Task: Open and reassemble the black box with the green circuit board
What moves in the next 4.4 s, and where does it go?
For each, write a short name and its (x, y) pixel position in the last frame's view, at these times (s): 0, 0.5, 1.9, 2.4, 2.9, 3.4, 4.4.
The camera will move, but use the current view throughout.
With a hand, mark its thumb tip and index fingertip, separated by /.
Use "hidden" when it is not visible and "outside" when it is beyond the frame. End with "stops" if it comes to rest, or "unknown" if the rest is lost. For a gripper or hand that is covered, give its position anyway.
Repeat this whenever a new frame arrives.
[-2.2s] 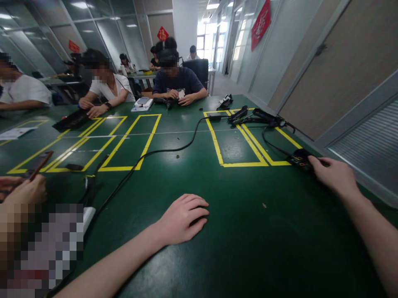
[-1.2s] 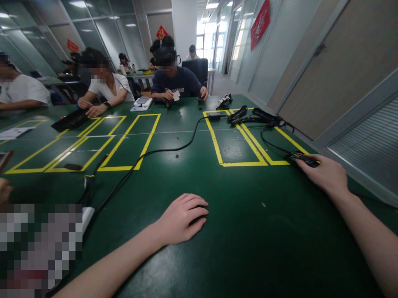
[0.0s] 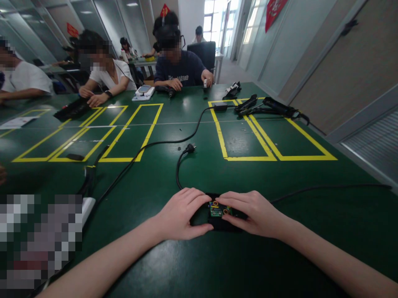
black box base: (223, 224) (226, 231) (228, 234) stops
left hand: (214, 227)/(212, 203) (210, 222)/(209, 211) (217, 233)/(211, 203) (217, 236)/(211, 199) (217, 236)/(211, 198) (215, 231)/(211, 200) (212, 227)/(209, 201)
right hand: (224, 214)/(214, 205) (225, 220)/(217, 211) (225, 221)/(217, 212) (225, 217)/(217, 207) (225, 218)/(217, 208) stops

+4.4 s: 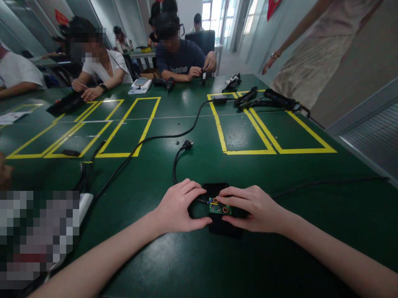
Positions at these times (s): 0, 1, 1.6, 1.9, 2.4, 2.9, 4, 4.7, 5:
green circuit board with black power cord: (220, 206) (218, 202) (213, 189) (213, 187) (218, 194) (220, 209) (216, 197) stops
black box lid: (215, 188) (213, 185) (211, 174) stops
black box base: (225, 228) (222, 220) (220, 213) (220, 213) (220, 213) (220, 213) (217, 200) stops
left hand: (211, 220)/(208, 194) (207, 213)/(207, 191) (195, 189)/(199, 185) (194, 185)/(195, 187) (196, 190)/(195, 194) (198, 200)/(196, 205) (200, 198)/(202, 196) (200, 198)/(202, 198) (200, 197)/(200, 199)
right hand: (224, 214)/(218, 203) (223, 207)/(217, 197) (232, 188)/(228, 186) (230, 185)/(237, 190) (235, 184)/(243, 197) (235, 196)/(248, 208) (233, 188)/(233, 193) (230, 192)/(232, 199) (230, 191)/(233, 198)

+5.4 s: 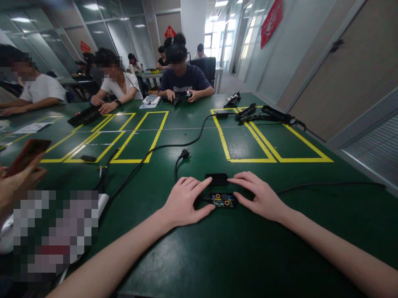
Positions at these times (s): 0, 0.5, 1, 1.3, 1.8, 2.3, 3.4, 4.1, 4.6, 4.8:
black box lid: (217, 179) (220, 187) (221, 188) (222, 187) (222, 188) (223, 191) (223, 200) (223, 203) stops
black box base: (223, 204) (223, 204) (223, 204) (223, 204) (223, 204) (223, 204) (224, 208) (224, 210) stops
left hand: (213, 207)/(212, 182) (211, 211)/(214, 189) (210, 209)/(214, 190) (210, 209)/(214, 190) (210, 208)/(213, 179) (210, 208)/(215, 181) (215, 210)/(218, 198) (225, 215)/(215, 202) (225, 215)/(220, 198) (224, 213)/(220, 199)
right hand: (236, 192)/(228, 187) (233, 192)/(229, 191) (234, 192)/(233, 190) (234, 192)/(226, 182) (234, 192)/(226, 185) (237, 190)/(230, 191) (233, 212)/(232, 210) (228, 209)/(218, 198) (224, 211)/(223, 203) (226, 208)/(219, 199)

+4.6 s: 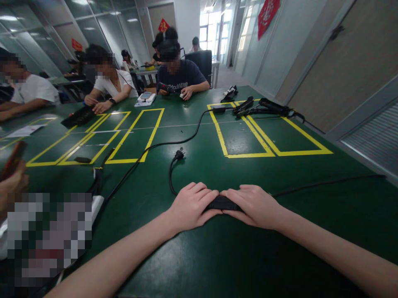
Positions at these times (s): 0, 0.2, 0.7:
right hand: (222, 209)/(220, 200) (224, 205)/(217, 196) (234, 199)/(216, 193)

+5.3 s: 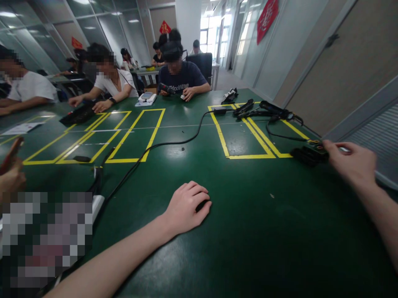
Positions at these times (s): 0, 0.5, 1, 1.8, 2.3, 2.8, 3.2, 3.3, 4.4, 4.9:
green circuit board with black power cord: (316, 148) hidden hidden (227, 198) (223, 195) (215, 181) (209, 186) (210, 184) (208, 187) (210, 184)
black box lid: hidden hidden hidden (222, 181) (218, 180) (212, 168) (207, 171) (207, 170) (206, 173) (208, 172)
black box base: (303, 157) hidden hidden (209, 213) (209, 211) (206, 207) (210, 207) (213, 206) (212, 194) (211, 193)
left hand: (210, 202)/(211, 204) (210, 203)/(211, 204) (211, 202)/(211, 203) (205, 215)/(220, 191) (211, 211)/(215, 186) (195, 199)/(202, 174) (206, 206)/(211, 174) (211, 204)/(211, 171) (196, 189)/(200, 179) (194, 186)/(200, 178)

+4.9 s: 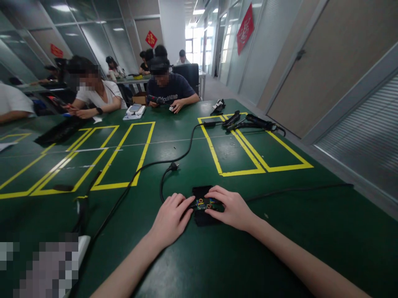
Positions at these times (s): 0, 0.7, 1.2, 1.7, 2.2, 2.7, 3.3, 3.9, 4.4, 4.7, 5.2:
green circuit board with black power cord: (205, 204) (204, 203) (204, 201) (206, 202) (208, 208) (208, 215) stops
left hand: (189, 208)/(195, 198) (188, 206)/(194, 198) (188, 203)/(192, 201) (189, 202)/(189, 204) (189, 207)/(190, 212) (190, 215)/(189, 221) (189, 217)/(190, 221) (190, 217)/(190, 221) (190, 216)/(192, 220) (191, 212)/(191, 220) (194, 212)/(191, 218)
right hand: (206, 208)/(203, 200) (205, 207)/(202, 200) (219, 195)/(216, 193) (223, 194)/(230, 204) (226, 199)/(232, 212) (226, 205)/(233, 218) (224, 207)/(231, 218) (223, 208)/(229, 216) (224, 209)/(224, 216) (220, 208)/(221, 216) (219, 208)/(223, 217)

